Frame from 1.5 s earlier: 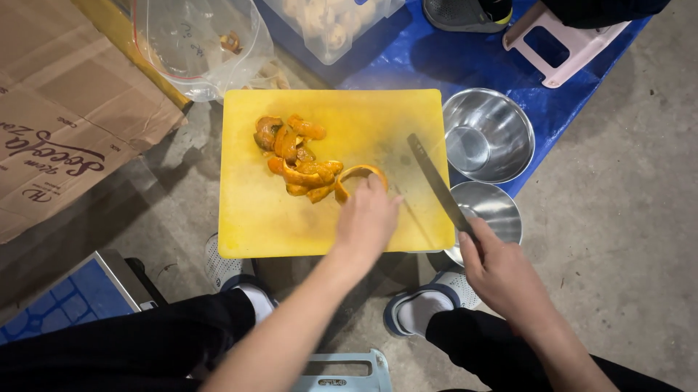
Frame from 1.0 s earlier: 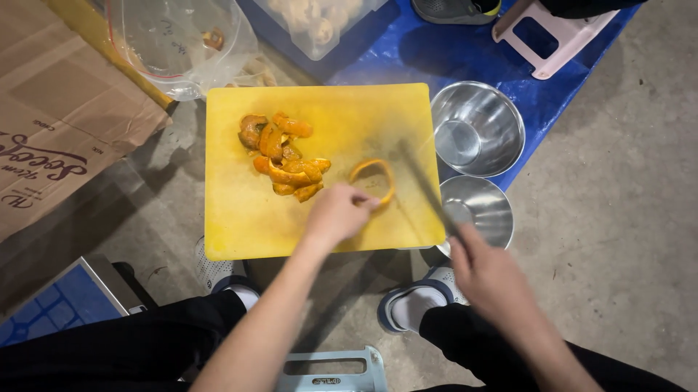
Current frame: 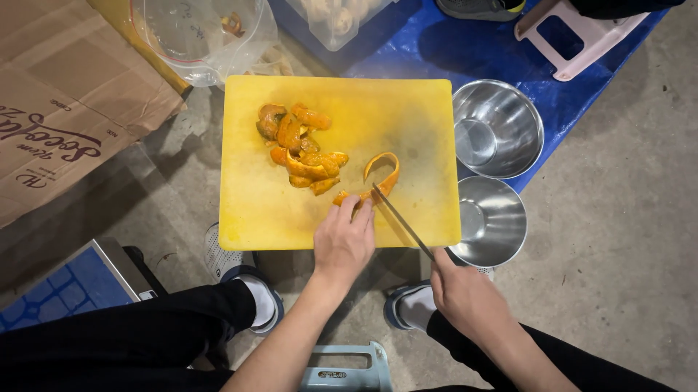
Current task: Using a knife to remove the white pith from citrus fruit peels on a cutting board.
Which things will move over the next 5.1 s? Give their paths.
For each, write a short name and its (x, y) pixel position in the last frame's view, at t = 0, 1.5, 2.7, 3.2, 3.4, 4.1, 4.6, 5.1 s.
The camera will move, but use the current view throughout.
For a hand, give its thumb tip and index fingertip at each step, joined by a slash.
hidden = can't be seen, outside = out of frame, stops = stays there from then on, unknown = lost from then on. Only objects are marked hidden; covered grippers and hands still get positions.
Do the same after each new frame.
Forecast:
red-handled knife: (425, 248) (427, 238) (448, 180) (401, 148) (407, 136) (427, 130) (380, 178) (377, 248)
pile of orange peels: (300, 148) (300, 148) (301, 148) (330, 149) (367, 139) (385, 130) (372, 131) (372, 131)
curled orange peel strip: (373, 189) (374, 195) (335, 203) (346, 196) (376, 178) (398, 171) stops
curved pale peel piece: hidden (395, 186) (395, 186) (363, 178) (387, 160) (415, 140) (411, 155) (411, 155)
short pale peel piece: hidden (405, 163) (405, 163) (394, 151) (397, 145) (416, 129) (424, 146) (424, 146)
left hand: (369, 211)/(369, 201) (370, 190)/(367, 187) (319, 218)/(266, 110) (361, 224)/(341, 128) (397, 199)/(379, 120) (366, 156)/(372, 149) (332, 213)/(322, 206) (318, 209)/(323, 204)
right hand: (435, 270)/(437, 266) (433, 259)/(442, 266) (435, 198)/(449, 187) (367, 176)/(399, 172) (390, 156)/(413, 161) (412, 147)/(437, 149) (381, 190)/(386, 192) (380, 253)/(376, 262)

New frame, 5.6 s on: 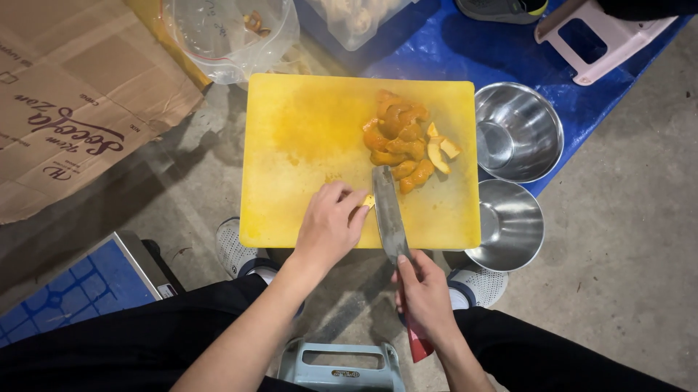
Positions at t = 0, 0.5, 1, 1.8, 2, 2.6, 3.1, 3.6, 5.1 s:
red-handled knife: (398, 256) (399, 258) (395, 258) (388, 256) (387, 253) (385, 252) (383, 256) (381, 255) (364, 257)
left hand: (362, 206)/(364, 198) (367, 204)/(369, 197) (367, 204)/(368, 197) (365, 202)/(365, 199) (363, 203)/(364, 201) (359, 204)/(361, 202) (352, 204)/(355, 202) (350, 205)/(351, 202) (341, 202)/(344, 199)
right hand: (401, 257)/(395, 268) (401, 261)/(393, 269) (396, 258)/(391, 271) (389, 255)/(384, 270) (387, 250)/(380, 264) (385, 253)/(381, 270) (383, 257)/(382, 277) (380, 254)/(379, 277) (364, 256)/(364, 281)

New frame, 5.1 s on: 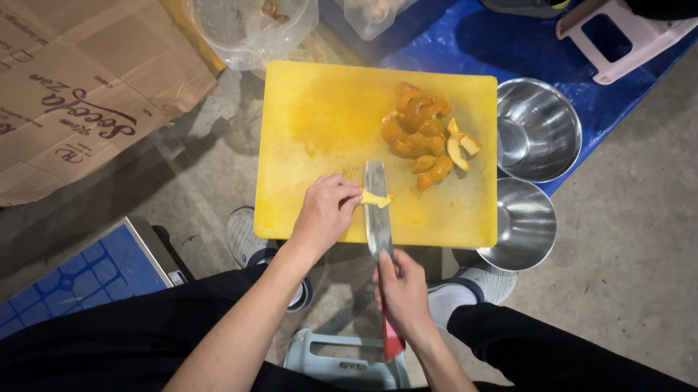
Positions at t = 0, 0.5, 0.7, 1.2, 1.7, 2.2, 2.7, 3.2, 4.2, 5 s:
red-handled knife: (382, 253) (382, 253) (381, 249) (380, 253) (378, 249) (376, 248) (371, 251) (369, 250) (385, 253) (451, 259)
thin white pith strip: hidden hidden hidden hidden hidden hidden hidden (350, 203) (349, 211) (343, 217)
left hand: (360, 196)/(363, 193) (350, 199)/(348, 188) (350, 198)/(352, 192) (351, 197)/(352, 192) (350, 199)/(353, 193) (345, 197)/(345, 196) (341, 198)/(346, 196) (338, 198)/(340, 197) (342, 199)/(300, 189) (335, 200)/(335, 183)
right hand: (381, 252)/(380, 276) (381, 254)/(381, 276) (381, 250)/(379, 273) (379, 252)/(378, 278) (379, 253)/(375, 274) (376, 254)/(367, 269) (371, 256)/(363, 275) (369, 253)/(363, 274) (387, 256)/(399, 279) (458, 273)/(466, 288)

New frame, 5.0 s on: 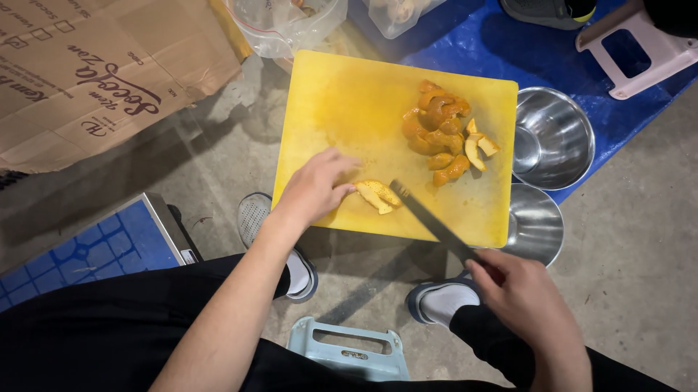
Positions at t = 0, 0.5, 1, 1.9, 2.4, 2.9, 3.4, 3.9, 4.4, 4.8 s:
red-handled knife: (464, 253) (455, 250) (697, 247) (683, 239) (681, 236) (667, 235) (657, 233) (506, 237) (449, 243) (433, 242)
curled orange peel strip: (452, 171) (452, 171) (452, 171) (452, 171) (452, 171) (452, 171) (457, 166) (394, 185) (396, 179) (399, 183)
short orange peel strip: (383, 192) (383, 192) (383, 192) (396, 195) (383, 157) (357, 127) (345, 126) stops
thin white pith strip: (372, 198) (358, 218) (555, 235) stops
left hand: (354, 188)/(355, 172) (343, 198)/(342, 202) (518, 244)/(507, 212) (395, 180)/(387, 189) (374, 170)/(374, 162) (352, 148)/(346, 139) (465, 195)/(457, 173) (398, 186)/(396, 184) (405, 194)/(401, 180) (403, 188)/(405, 189)
right hand: (470, 266)/(477, 281) (460, 261)/(469, 277) (686, 267)/(660, 284) (673, 255)/(649, 272) (672, 254)/(654, 261) (659, 253)/(633, 271) (648, 255)/(628, 268) (507, 252)/(499, 248) (447, 251)/(449, 268) (434, 246)/(429, 266)

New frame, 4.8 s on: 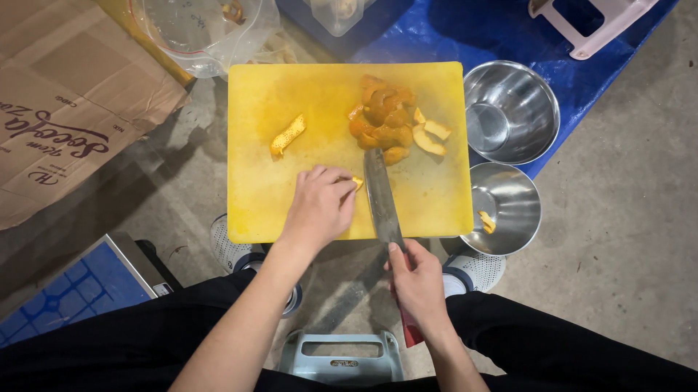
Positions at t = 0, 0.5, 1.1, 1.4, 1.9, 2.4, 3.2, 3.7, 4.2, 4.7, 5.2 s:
red-handled knife: (390, 241) (387, 243) (377, 246) (377, 249) (378, 248) (379, 242) (380, 243) (375, 250) (371, 240) (368, 239) (364, 246)
curled orange peel strip: (356, 183) (354, 182) (354, 184) (356, 184) (355, 186) (354, 187) (350, 190) (350, 192) (342, 191) stops
left hand: (351, 190)/(356, 190) (353, 191)/(356, 188) (354, 188)/(355, 183) (354, 190)/(355, 182) (353, 190)/(356, 184) (350, 191)/(354, 184) (346, 192)/(350, 190) (344, 194)/(349, 193) (337, 195)/(334, 190) stops
right hand: (392, 244)/(390, 265) (389, 246)/(388, 271) (378, 248)/(373, 265) (377, 251)/(371, 270) (378, 250)/(372, 268) (378, 242)/(374, 261) (379, 249)/(370, 253) (374, 254)/(367, 266) (371, 248)/(362, 254) (368, 245)/(359, 255) (362, 247)/(362, 271)

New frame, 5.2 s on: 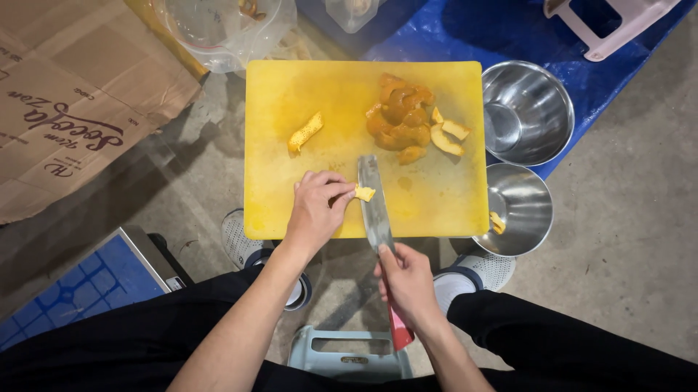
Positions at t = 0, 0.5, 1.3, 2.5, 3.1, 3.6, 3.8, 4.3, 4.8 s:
red-handled knife: (382, 245) (379, 247) (374, 247) (363, 249) (358, 241) (359, 241) (366, 251) (381, 253) (391, 252)
curled orange peel strip: (362, 193) (361, 194) (355, 196) (347, 201) (365, 205) stops
small white pith piece: hidden hidden (361, 198) (349, 203) (332, 208) (330, 217) stops
left hand: (353, 193)/(355, 190) (349, 194)/(354, 190) (344, 193)/(343, 190) (333, 193)/(333, 192) (329, 196)/(334, 191) (329, 196)/(331, 191) (329, 196)/(314, 187) (330, 199)/(304, 184) (325, 197)/(298, 179)
right hand: (380, 246)/(379, 270) (377, 248)/(376, 268) (371, 247)/(370, 268) (362, 250)/(361, 271) (357, 247)/(349, 253) (358, 247)/(351, 261) (366, 256)/(359, 268) (387, 258)/(382, 272) (394, 256)/(400, 272)

